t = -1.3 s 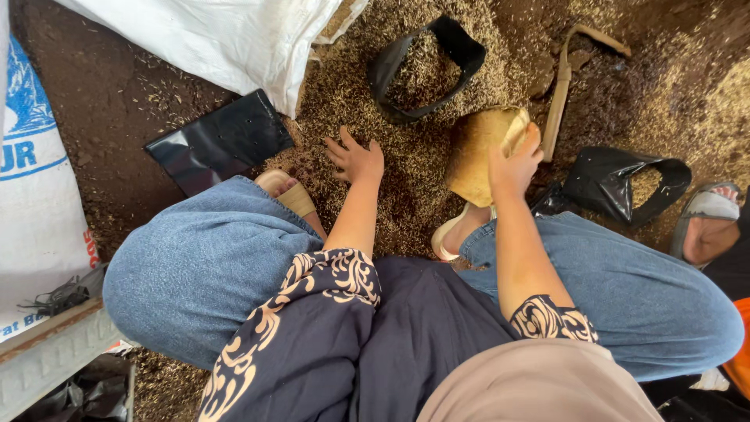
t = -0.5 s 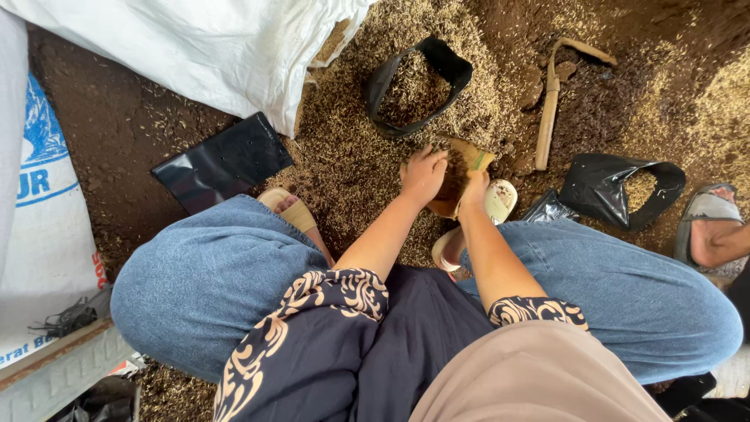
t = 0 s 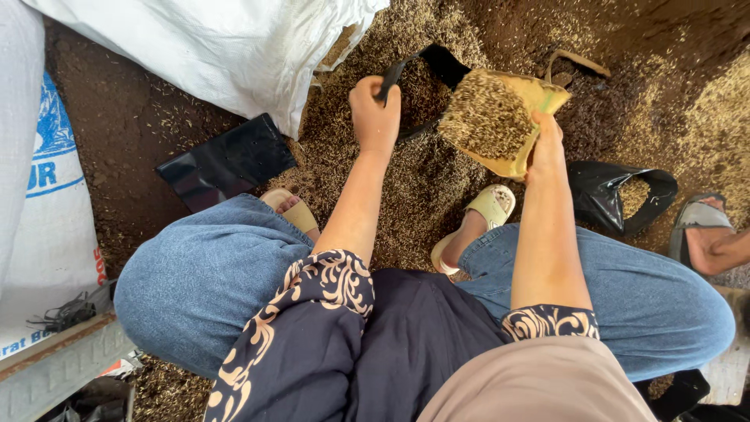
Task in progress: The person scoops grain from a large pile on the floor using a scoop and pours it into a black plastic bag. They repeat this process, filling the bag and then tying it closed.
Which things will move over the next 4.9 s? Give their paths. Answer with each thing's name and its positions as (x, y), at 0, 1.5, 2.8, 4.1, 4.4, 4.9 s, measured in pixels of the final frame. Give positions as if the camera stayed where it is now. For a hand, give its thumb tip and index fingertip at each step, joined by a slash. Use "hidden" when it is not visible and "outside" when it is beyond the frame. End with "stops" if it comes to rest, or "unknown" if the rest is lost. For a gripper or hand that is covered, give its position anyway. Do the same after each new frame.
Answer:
yellow plastic scoop: (502, 120) (500, 88) stops
open black plastic bag: (422, 91) (406, 91) (403, 99) (439, 106) (434, 118) (425, 103)
left hand: (397, 88)/(385, 84) (365, 84)/(363, 95) (377, 105)/(365, 110) (397, 100)/(400, 105) (382, 109)/(387, 96) (439, 117)/(419, 97)
right hand: (535, 112)/(529, 110) (456, 92)/(458, 94) (437, 80)/(426, 78) (424, 139)/(416, 120) (417, 144)/(411, 123) (427, 143)/(428, 120)

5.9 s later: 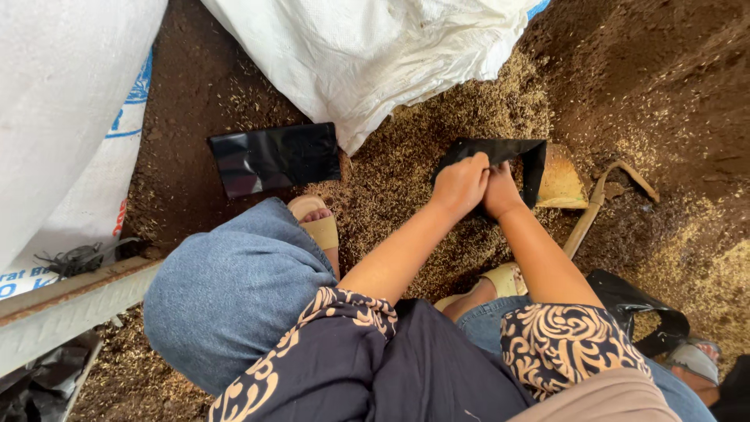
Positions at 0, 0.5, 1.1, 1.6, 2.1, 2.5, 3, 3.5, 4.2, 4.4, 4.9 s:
open black plastic bag: (492, 168) (501, 184) (483, 165) (492, 163) (494, 163) (488, 180) (476, 182) (491, 174) (488, 176) (475, 170) (476, 175)
left hand: (485, 171)/(481, 168) (509, 152)/(520, 127) (447, 184)/(429, 163) (475, 127)/(488, 106) (488, 136)/(488, 136) (483, 179)/(485, 180) (480, 204)/(483, 203) (500, 134)/(501, 134) (462, 198)/(423, 217) (452, 196)/(440, 210) (451, 147)/(439, 149)
right hand: (482, 188)/(480, 179) (531, 192)/(544, 199) (510, 162)/(533, 151) (487, 158)/(483, 149) (461, 158)/(479, 140) (454, 190)/(465, 173) (452, 202)/(453, 189) (448, 168)/(459, 155) (513, 164)/(502, 155) (495, 158)/(509, 143) (493, 177)/(509, 178)

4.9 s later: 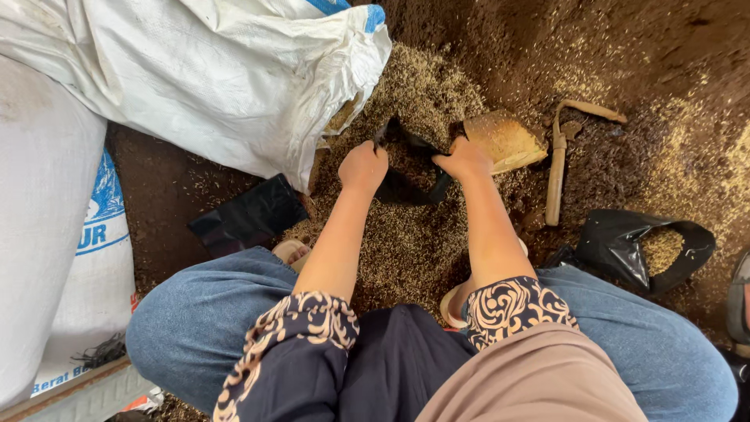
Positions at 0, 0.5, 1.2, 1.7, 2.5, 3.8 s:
yellow plastic scoop: (505, 141) (500, 137) (497, 69) (457, 87) (474, 127) (475, 111)
left hand: (378, 148)/(372, 155) (367, 152)/(356, 168) (372, 131)/(348, 129) (424, 76)/(403, 81) (404, 161)/(383, 129) (356, 146)/(348, 160)
right hand: (436, 160)/(454, 155) (486, 131)/(490, 142) (511, 96)/(549, 50) (474, 110)/(490, 66) (487, 144)/(526, 104) (454, 144)/(455, 149)

